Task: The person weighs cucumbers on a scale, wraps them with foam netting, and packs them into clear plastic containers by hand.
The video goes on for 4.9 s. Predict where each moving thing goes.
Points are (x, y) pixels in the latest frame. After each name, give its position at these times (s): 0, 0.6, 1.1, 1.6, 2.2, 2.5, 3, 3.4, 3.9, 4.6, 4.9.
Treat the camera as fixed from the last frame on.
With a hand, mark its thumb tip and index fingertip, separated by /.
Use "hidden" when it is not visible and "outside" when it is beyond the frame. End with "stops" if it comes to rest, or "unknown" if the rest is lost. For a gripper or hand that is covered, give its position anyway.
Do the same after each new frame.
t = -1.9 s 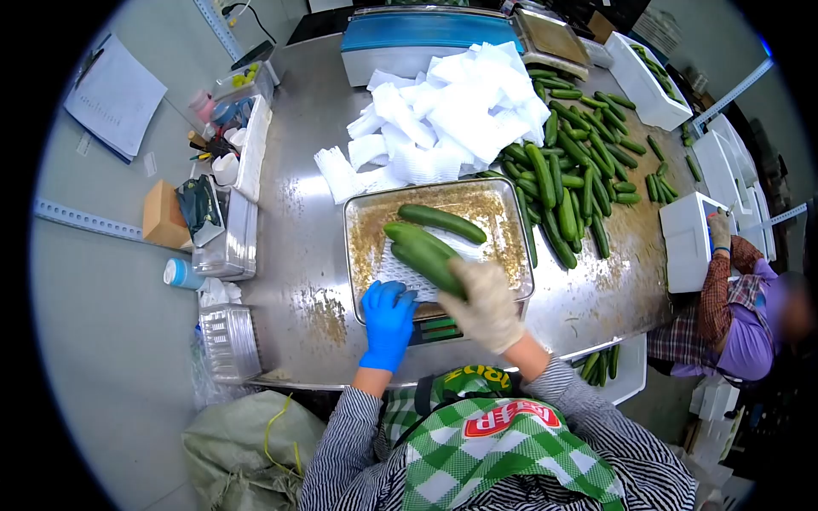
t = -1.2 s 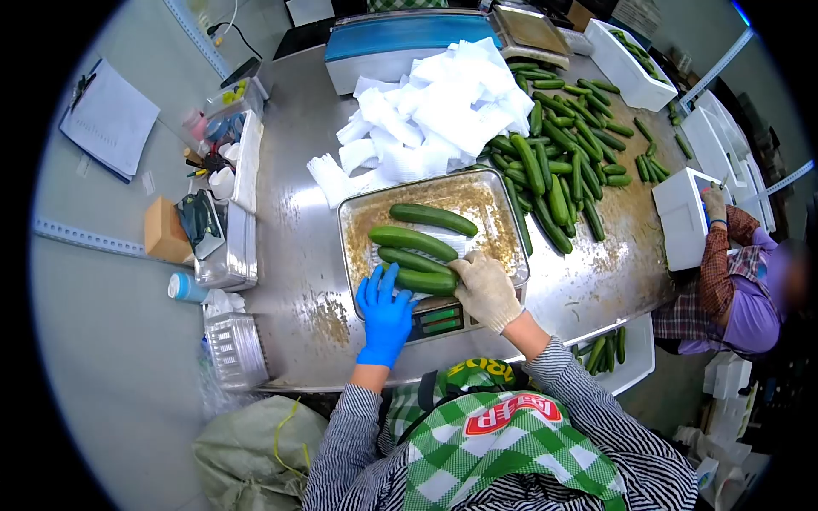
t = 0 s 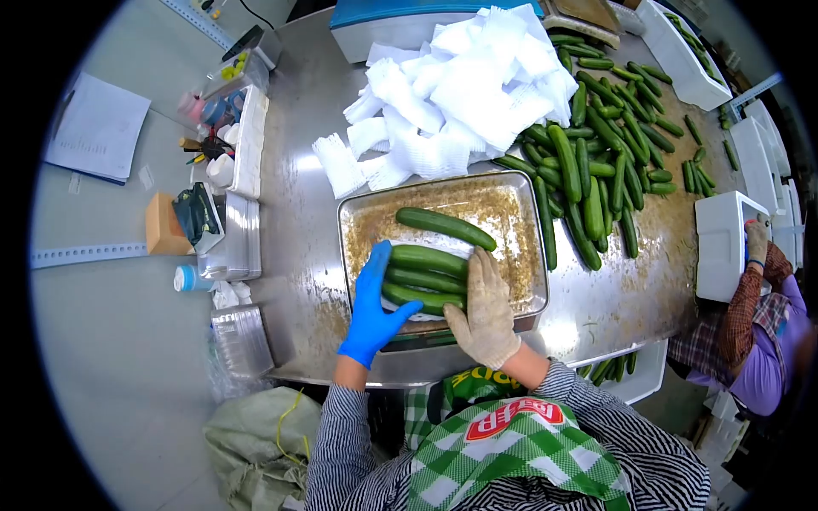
bunch of three green cucumbers: (426, 278) (443, 281) (428, 292) (428, 287) (416, 285) (307, 162) (302, 115) (304, 114) (322, 113) (317, 111) (311, 113)
dark green cucumber: (447, 226) (450, 225) (441, 242) (436, 277) (426, 284) (326, 170) (306, 117) (310, 112) (327, 108) (318, 106) (311, 110)
clear plastic container with foam liner: (426, 285) (443, 287) (428, 299) (427, 293) (416, 293) (306, 170) (304, 121) (304, 119) (325, 121) (318, 121) (315, 121)
white foam net sleeve: (337, 165) (337, 165) (337, 165) (337, 165) (337, 165) (337, 165) (337, 165) (325, 155) (305, 166) (505, 213) (493, 199)
left hand: (422, 304)/(384, 245) (422, 303)/(390, 249) (358, 279)/(361, 260) (364, 270)/(377, 252) (373, 272)/(379, 247) (269, 170)/(280, 152) (274, 122)/(280, 115) (278, 113)/(268, 110) (317, 111)/(315, 99) (310, 110)/(303, 98) (500, 208)/(501, 192)
right hand: (450, 310)/(474, 258) (483, 286)/(493, 249) (476, 278)/(475, 250) (492, 291)/(508, 267) (470, 278)/(481, 261) (352, 137)/(369, 124) (320, 98)/(333, 94) (328, 168)/(331, 152) (322, 175)/(315, 155) (502, 219)/(526, 183) (513, 216)/(526, 179)

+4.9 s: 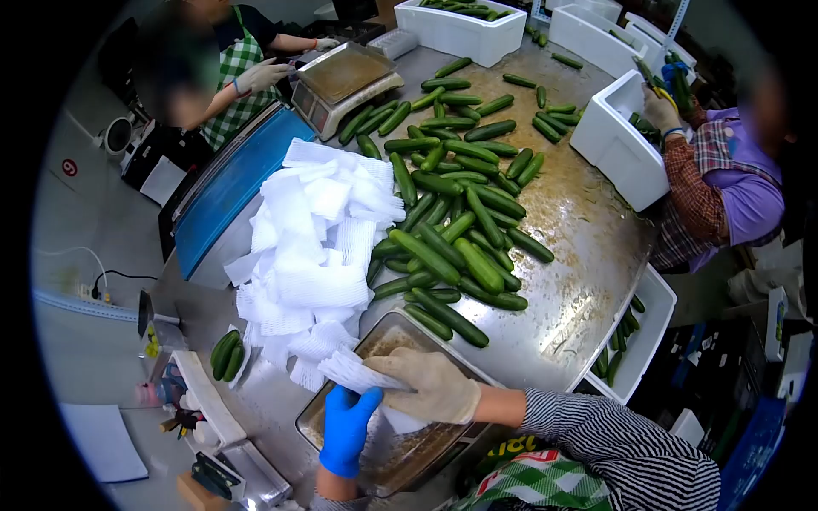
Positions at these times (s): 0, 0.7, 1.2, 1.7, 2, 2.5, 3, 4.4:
white foam net sleeve: (368, 381) (463, 362) (532, 298) (555, 336) (553, 358) (459, 415) (462, 437) (550, 438)
long green cucumber: hidden (502, 201) (507, 185) (545, 247) (511, 265) (375, 385) (386, 412) (384, 412)
long green cucumber: hidden hidden hidden (460, 162) (450, 167) (401, 320) (394, 384) (394, 384)
long green cucumber: hidden hidden hidden hidden hidden hidden (396, 163) (386, 389)
left hand: (375, 389)/(371, 368) (410, 368)/(404, 358) (511, 280)/(507, 278) (548, 290)/(560, 296) (541, 315)/(547, 312) (440, 392)/(445, 388) (429, 428)/(434, 426) (531, 431)/(513, 425)
right hand: (381, 398)/(370, 361) (512, 317)/(496, 305) (515, 195)/(511, 197) (528, 213)/(506, 216) (468, 183)/(471, 180) (445, 315)/(432, 292) (398, 190)/(401, 166) (557, 411)/(518, 412)

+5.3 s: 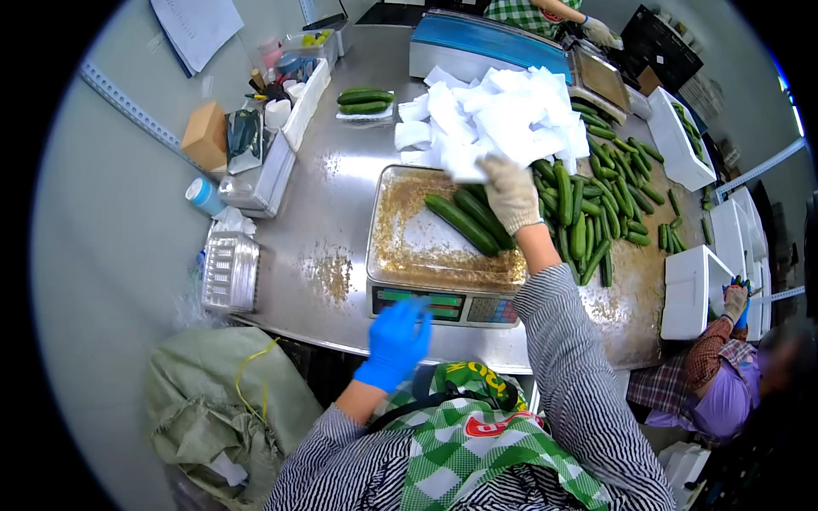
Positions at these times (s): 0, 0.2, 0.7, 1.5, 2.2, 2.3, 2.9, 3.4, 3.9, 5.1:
white foam net sleeve: (468, 164) (513, 228) (569, 274) (591, 278) (595, 282) (601, 275) (475, 268) (485, 302) (497, 295) (328, 259)
clear plastic container: hidden hidden hidden (263, 178) (263, 165) (267, 165) (476, 271) (489, 299) (500, 298) (335, 271)
clear plastic container: hidden hidden hidden (262, 186) (262, 174) (263, 175) (472, 274) (485, 304) (499, 305) (298, 213)
left hand: (423, 311)/(426, 300) (294, 290)/(290, 281) (234, 274)/(232, 281) (263, 179)/(258, 181) (247, 166)/(232, 168) (249, 173)/(233, 173) (449, 312)/(452, 305) (467, 325)/(472, 314) (472, 304)/(465, 306) (330, 302)/(322, 297)
right hand: (491, 177)/(482, 163) (546, 239)/(526, 226) (569, 283)/(574, 277) (591, 283)/(595, 278) (595, 287)/(600, 284) (606, 278)/(611, 275) (479, 307)/(474, 284) (505, 305)/(498, 278) (544, 267)/(544, 245) (360, 280)/(384, 235)

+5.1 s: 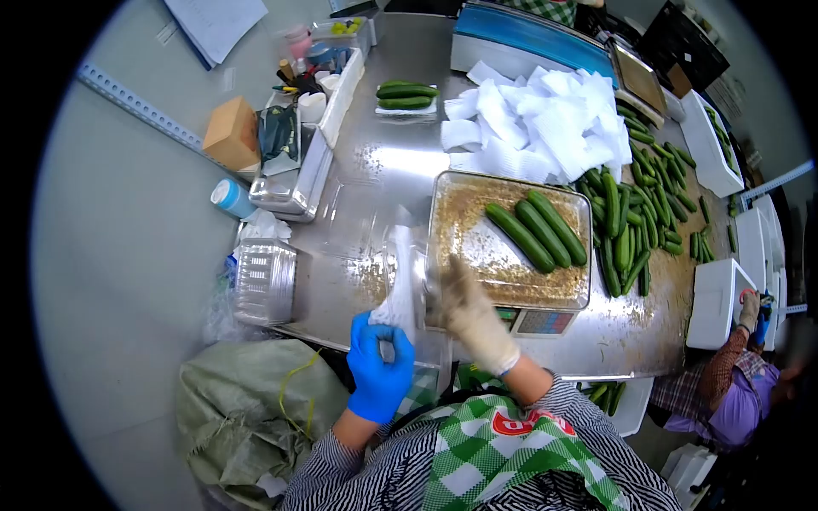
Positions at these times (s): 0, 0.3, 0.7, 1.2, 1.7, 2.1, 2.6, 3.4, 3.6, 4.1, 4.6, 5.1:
white foam net sleeve: (397, 287) (250, 281) (297, 291) (444, 267) (508, 286) (462, 285) (407, 290) (461, 311) (484, 307) (488, 305) (457, 298) (454, 269)
long green cucumber: (542, 233) (542, 233) (542, 233) (542, 233) (542, 233) (542, 233) (542, 233) (542, 233) (542, 233) (542, 233) (542, 233) (529, 217)
long green cucumber: (559, 227) (559, 227) (559, 227) (559, 227) (559, 227) (559, 227) (559, 227) (559, 227) (559, 227) (559, 227) (559, 227) (534, 205)
clear plastic container: (406, 300) (255, 283) (301, 293) (435, 262) (512, 275) (463, 277) (407, 283) (464, 301) (489, 305) (486, 300) (459, 295) (463, 266)
clear plastic container: (359, 239) (359, 239) (359, 239) (359, 239) (357, 200) (372, 210) (210, 256) hidden hidden hidden hidden hidden
left hand: (401, 333)/(393, 328) (269, 304)/(263, 307) (304, 328)/(304, 329) (423, 301)/(411, 272) (369, 216)/(341, 210) (359, 220)/(343, 217) (197, 259)/(187, 255) (437, 300)/(444, 286) (438, 284)/(450, 273) (447, 315)/(462, 302) (449, 336)/(437, 317) (433, 320)/(435, 297)
right hand: (433, 309)/(451, 256) (374, 244)/(387, 217) (314, 234)/(334, 214) (486, 263)/(464, 244) (547, 290)/(532, 258) (494, 286)/(484, 262) (434, 288)/(427, 260) (504, 308)/(491, 284) (533, 312)/(521, 290) (527, 312)/(517, 278) (542, 264)/(571, 224) (542, 225)/(550, 191)

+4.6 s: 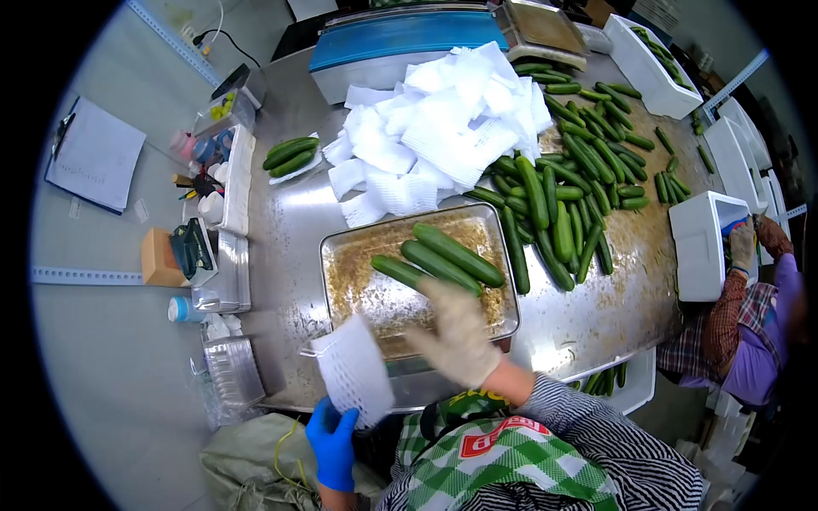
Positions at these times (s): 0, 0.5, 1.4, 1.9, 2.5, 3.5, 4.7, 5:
white foam net sleeve: (353, 372) (334, 352) (332, 343) (314, 277) (361, 290) (234, 336) (261, 367) (262, 377)
long green cucumber: (441, 267) (421, 255) (417, 268) (427, 274) stops
long green cucumber: (459, 254) (425, 237) (418, 254) (383, 327) (422, 368) (436, 258) (423, 273) (430, 269)
clear plastic container: (354, 368) (342, 346) (339, 338) (317, 279) (368, 290) (233, 333) (259, 367) (259, 376)
left hand: (351, 409)/(340, 392) (330, 400)/(320, 384) (329, 384)/(318, 374) (290, 298)/(306, 274) (328, 299)/(349, 280) (227, 359)/(230, 338) (257, 388)/(257, 370) unknown
right hand: (412, 330)/(429, 280) (426, 267)/(428, 223) (425, 279)/(434, 244) (384, 356)/(390, 315) (409, 346)/(401, 344) (438, 290)/(447, 245) (456, 295)/(461, 269) (437, 291)/(442, 265)

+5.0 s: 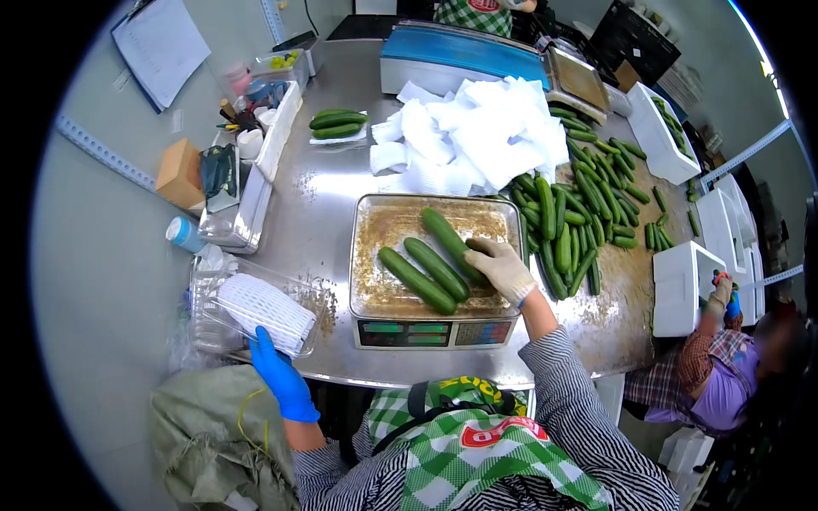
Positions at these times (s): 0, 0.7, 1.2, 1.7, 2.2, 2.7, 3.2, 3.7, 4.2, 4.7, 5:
white foam net sleeve: (266, 307) (258, 332) (252, 332) (334, 251) (439, 271) (407, 251) (405, 256) (404, 258) (460, 286) stops
long green cucumber: (417, 280) (405, 282) (398, 276) (459, 252) (573, 234) (437, 280) (433, 285) stops
long green cucumber: (437, 268) (421, 266) (416, 258) (458, 246) (517, 256) (436, 274) (447, 284) (444, 288) (454, 303) stops
long green cucumber: (455, 245) (427, 261) (432, 237) (481, 234) (526, 230) (449, 246) (452, 257) (451, 264) (449, 276) stops
clear plastic container: (263, 306) (254, 329) (251, 330) (337, 251) (441, 274) (433, 275) (440, 280) (439, 282) (442, 283) stops
right hand: (469, 255)/(471, 240) (441, 292)/(439, 265) (418, 303)/(433, 239) (470, 284)/(490, 222) (592, 261)/(532, 208) (457, 262)/(469, 236) (452, 257)/(452, 250) (454, 266)/(449, 249) (449, 279)/(451, 260) (452, 257)/(452, 246) (454, 261)/(457, 260)

